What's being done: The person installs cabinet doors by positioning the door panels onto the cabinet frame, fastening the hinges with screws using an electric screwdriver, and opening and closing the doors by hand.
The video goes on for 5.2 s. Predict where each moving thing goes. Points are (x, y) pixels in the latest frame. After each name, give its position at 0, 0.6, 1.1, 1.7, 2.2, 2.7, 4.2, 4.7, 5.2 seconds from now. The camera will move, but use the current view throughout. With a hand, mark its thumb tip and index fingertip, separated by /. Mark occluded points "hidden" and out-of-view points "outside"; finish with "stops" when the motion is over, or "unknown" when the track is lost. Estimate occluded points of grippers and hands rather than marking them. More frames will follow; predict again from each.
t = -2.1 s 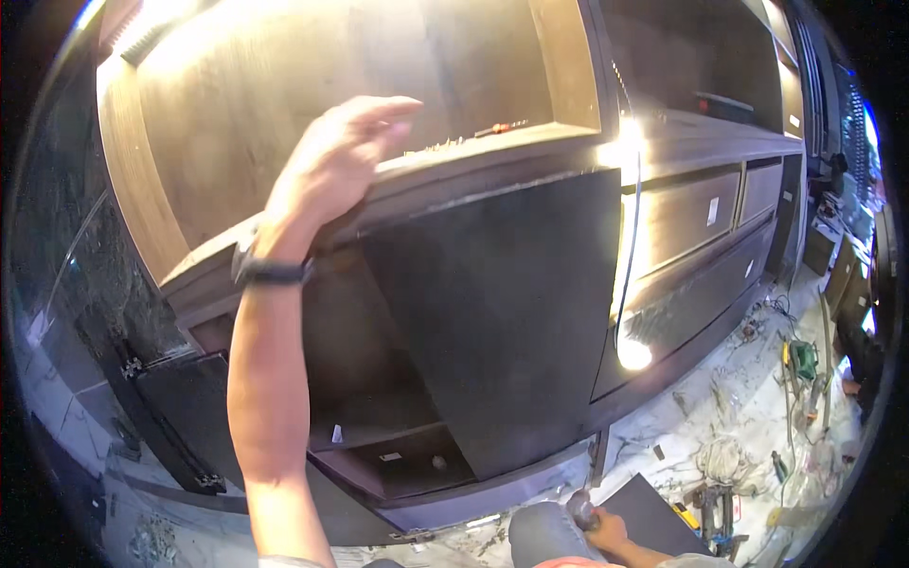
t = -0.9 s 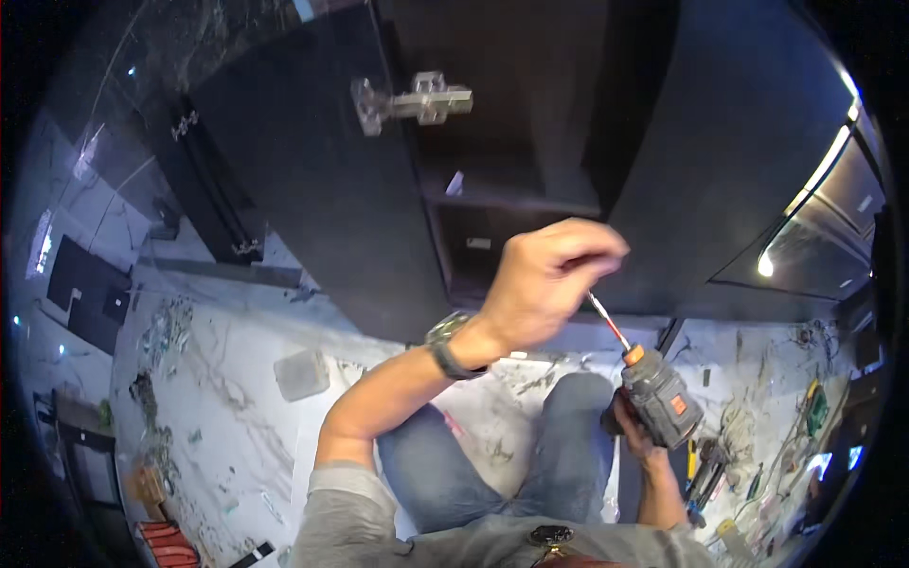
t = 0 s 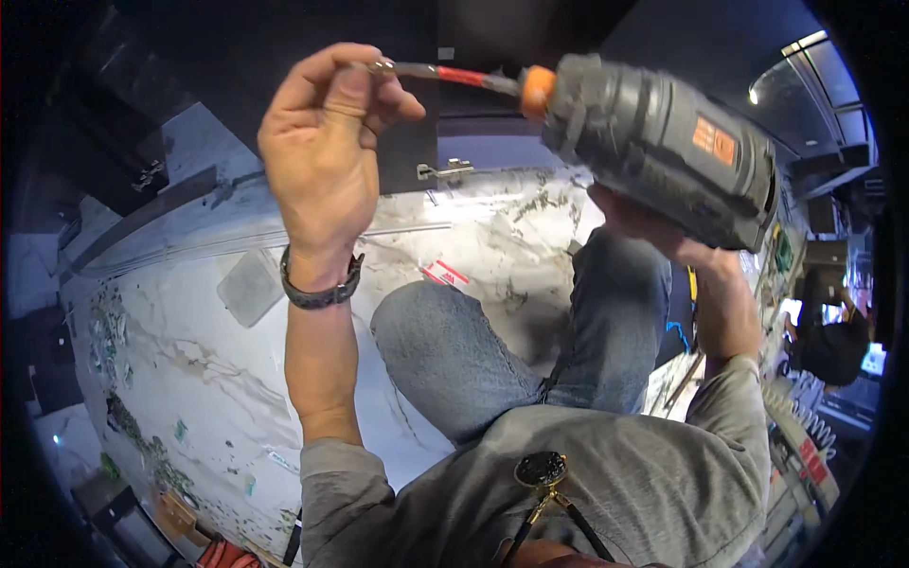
grey and orange cordless screwdriver: (656, 149) (513, 142) (509, 167) (508, 230) (549, 232) (585, 217) (620, 210) stops
black cabinet door with metal hinges: (263, 64) (263, 64) (263, 64) (263, 64) (263, 64) (218, 79) (305, 109) (162, 55) (96, 63)
small metal screw: (375, 67) (337, 133) (395, 183) (414, 200) (504, 172) (566, 157) hidden hidden hidden
left hand: (360, 70)/(378, 54) (344, 129)/(349, 119) (397, 173)/(399, 169) (416, 184)/(417, 182) (436, 193)/(432, 191) (172, 106)/(186, 97) (137, 265)/(141, 243) (165, 199)/(130, 193) (262, 133)/(203, 133)
right hand: (609, 196)/(587, 160) (538, 191)/(529, 160) (516, 204)/(502, 183) (522, 225)/(509, 203) (570, 220)/(565, 207) (592, 209)/(585, 189) (396, 16)/(390, 5) (383, 35)/(386, 12) (387, 29)/(390, 20)

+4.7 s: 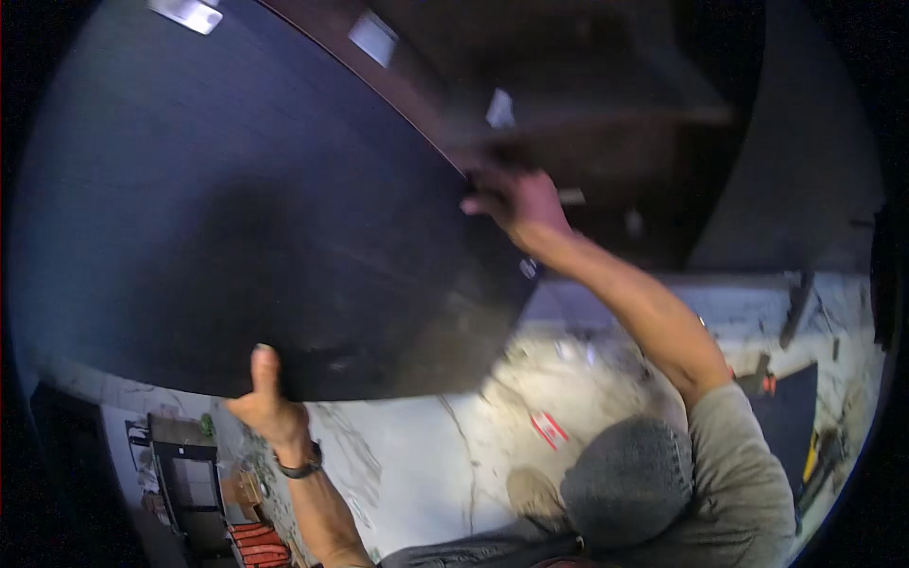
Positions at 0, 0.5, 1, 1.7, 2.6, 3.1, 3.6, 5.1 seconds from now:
grey and orange cordless screwdriver: (744, 376) (744, 376) (744, 376) (744, 376) (744, 376) (697, 359) (711, 234) outside
black cabinet door with metal hinges: (263, 227) (151, 174) (108, 32) (86, 61) (382, 147) (366, 96) (248, 45) (155, 132)
small metal screw: hidden hidden hidden hidden hidden (692, 277) (455, 127) outside
left hand: (261, 354)/(241, 335) (288, 367)/(259, 351) (299, 346)/(281, 352) (321, 354)/(289, 362) (268, 328)/(256, 342) (268, 315)/(262, 323) (300, 331)/(265, 334) (315, 337)/(278, 346)
right hand: (466, 205)/(469, 176) (473, 195)/(477, 182) (253, 5)/outside (234, 2)/outside (725, 390)/(728, 353) (718, 370)/(716, 343) (645, 282)/(635, 235) outside

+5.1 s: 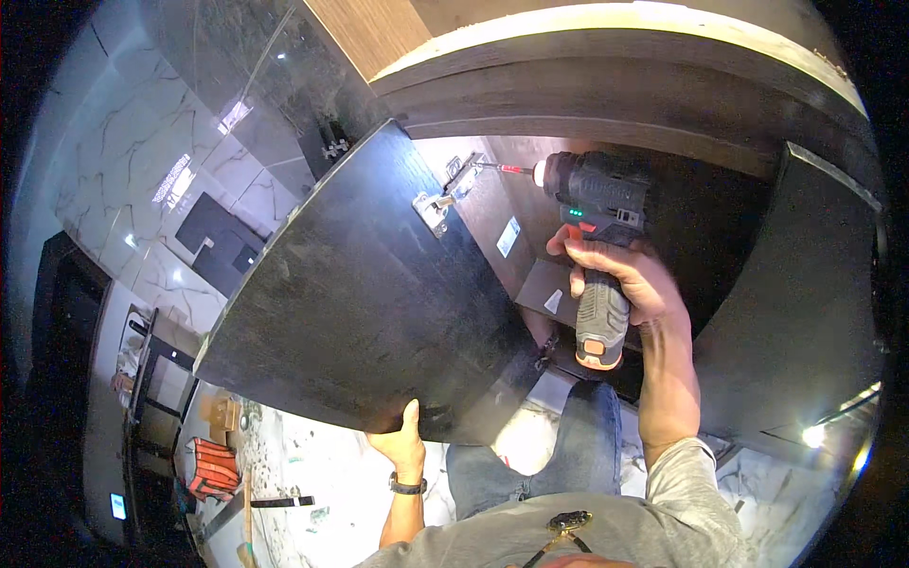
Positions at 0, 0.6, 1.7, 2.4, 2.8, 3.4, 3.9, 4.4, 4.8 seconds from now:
grey and orange cordless screwdriver: (599, 199) (603, 200) (590, 193) (593, 189) (599, 193) (587, 187) (579, 182) (633, 384) (651, 467)
black cabinet door with metal hinges: (376, 312) (384, 308) (380, 304) (379, 297) (375, 295) (378, 298) (386, 306) (374, 299) (478, 379)
left hand: (410, 403)/(383, 397) (414, 404)/(387, 396) (412, 403)/(388, 397) (412, 404)/(391, 400) (412, 405)/(396, 404) (410, 407)/(392, 402) (409, 400)/(396, 397) (465, 441)/(445, 431) (524, 434)/(524, 431)
right hand: (573, 252)/(561, 244) (575, 250)/(564, 252) (562, 240)/(555, 235) (564, 252)/(567, 242) (569, 256)/(572, 240) (561, 250)/(566, 239) (556, 239)/(553, 230) (601, 434)/(613, 389) (625, 486)/(632, 471)

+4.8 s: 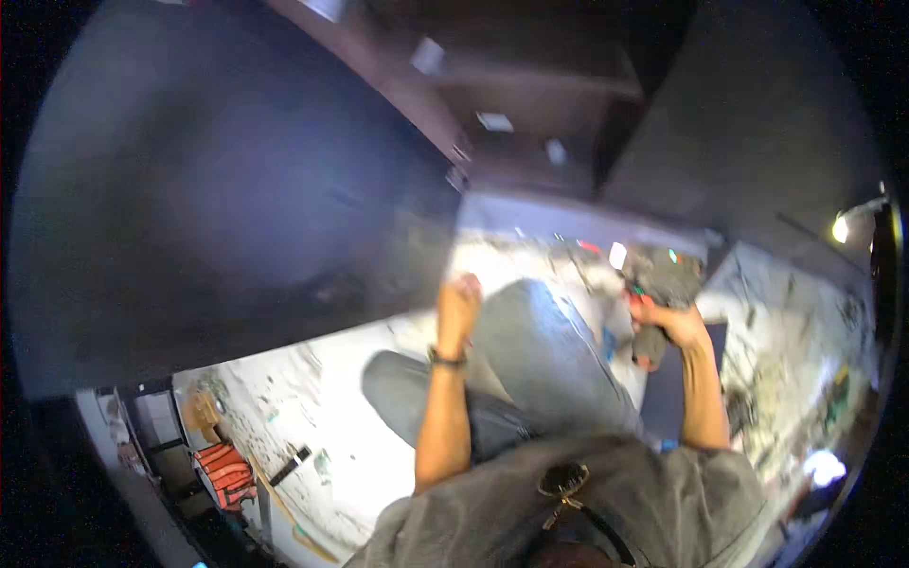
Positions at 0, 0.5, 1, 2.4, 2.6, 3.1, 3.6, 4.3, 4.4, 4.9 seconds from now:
grey and orange cordless screwdriver: (660, 277) (635, 317) (651, 331) (607, 282) (597, 278) (592, 280) (571, 259) (550, 174) (546, 169) (545, 168)
small metal screw: hidden hidden hidden (516, 254) (516, 252) (523, 244) (509, 223) (501, 188) (500, 182) (493, 150)
left hand: (473, 279)/(473, 277) (524, 265)/(521, 259) (504, 240)/(504, 234) (511, 254)/(516, 250) (512, 254)/(518, 250) (519, 243)/(525, 242) (507, 219)/(512, 217) (430, 153)/(439, 151) (432, 156)/(441, 153) (439, 174)/(447, 168)
right hand: (634, 313)/(634, 288) (623, 344)/(622, 337) (632, 352)/(632, 346) (583, 310)/(581, 298) (575, 304)/(575, 291) (573, 300)/(574, 288) (554, 278)/(554, 272) (529, 187)/(524, 189) stops

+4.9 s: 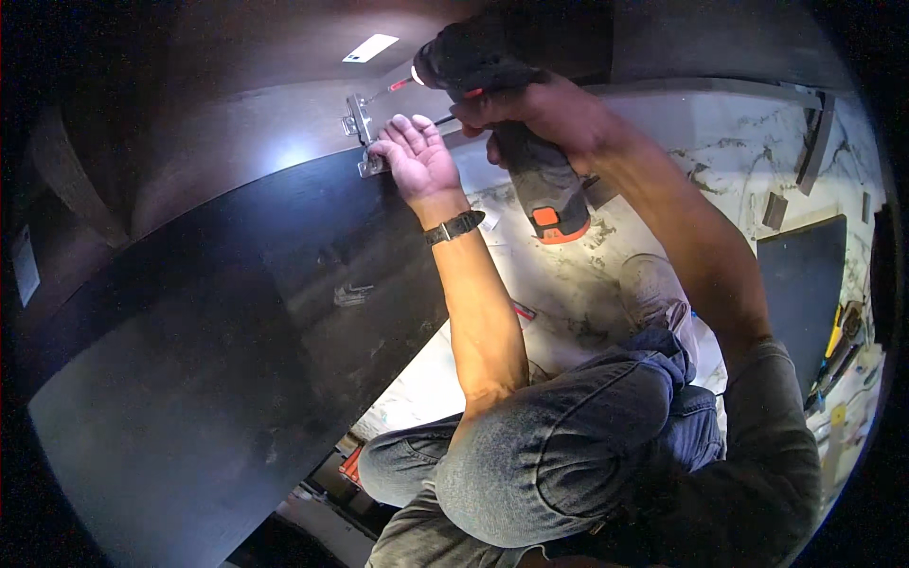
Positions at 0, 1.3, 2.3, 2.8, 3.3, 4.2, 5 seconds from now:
grey and orange cordless screwdriver: (480, 68) (464, 63) (451, 61) (458, 62) (427, 74) (435, 69) (445, 75)
left hand: (364, 147)/(376, 128) (381, 131)/(376, 106) (384, 127)/(377, 101) (384, 128)/(377, 101) (361, 137)/(353, 109) (369, 127)/(361, 100) (373, 135)/(364, 105)
right hand: (458, 119)/(460, 118) (443, 114)/(453, 117) (435, 113)/(444, 117) (446, 114)/(454, 118) (421, 107)/(412, 90) (376, 132)/(371, 94) (448, 130)/(440, 118)

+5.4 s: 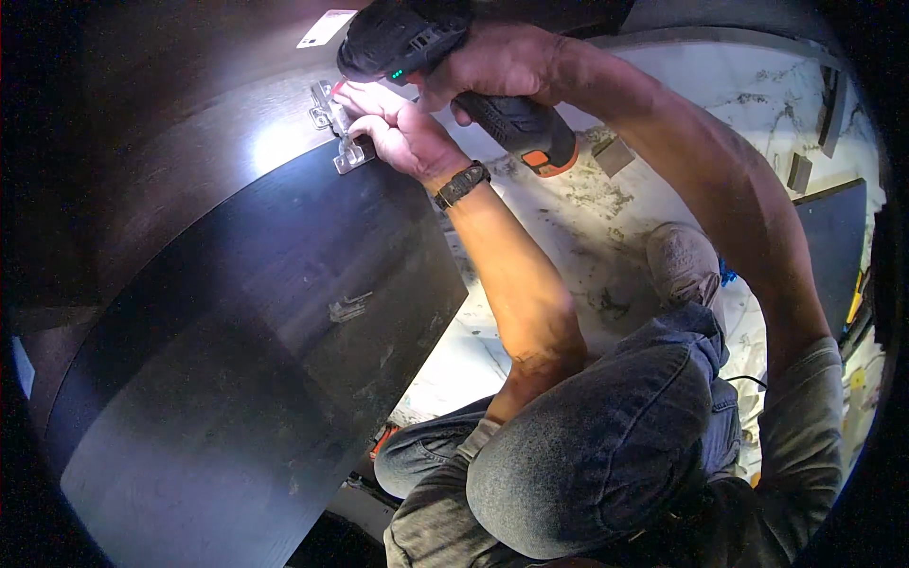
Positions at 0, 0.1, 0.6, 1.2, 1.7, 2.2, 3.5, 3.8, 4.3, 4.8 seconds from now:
grey and orange cordless screwdriver: (408, 43) (422, 38) (397, 44) (515, 86) (686, 191) (650, 171) (596, 464) outside hidden hidden
small metal screw: hidden hidden hidden hidden hidden hidden hidden (114, 403) (79, 399) hidden
left hand: (346, 123)/(332, 91) (357, 115)/(345, 83) (364, 107)/(340, 101) (479, 184)/(471, 172) (526, 219)/(516, 205) (542, 205)/(535, 199) (154, 357)/(128, 334) (121, 410)/(103, 394) (75, 393)/(62, 376) (98, 217)/(89, 187)
right hand: (430, 108)/(426, 100) (447, 100)/(441, 93) (406, 121)/(397, 96) (531, 167)/(526, 138) (672, 247)/(651, 216) (636, 236)/(621, 201) (482, 470)/(449, 442) (406, 537)/(314, 561) unknown

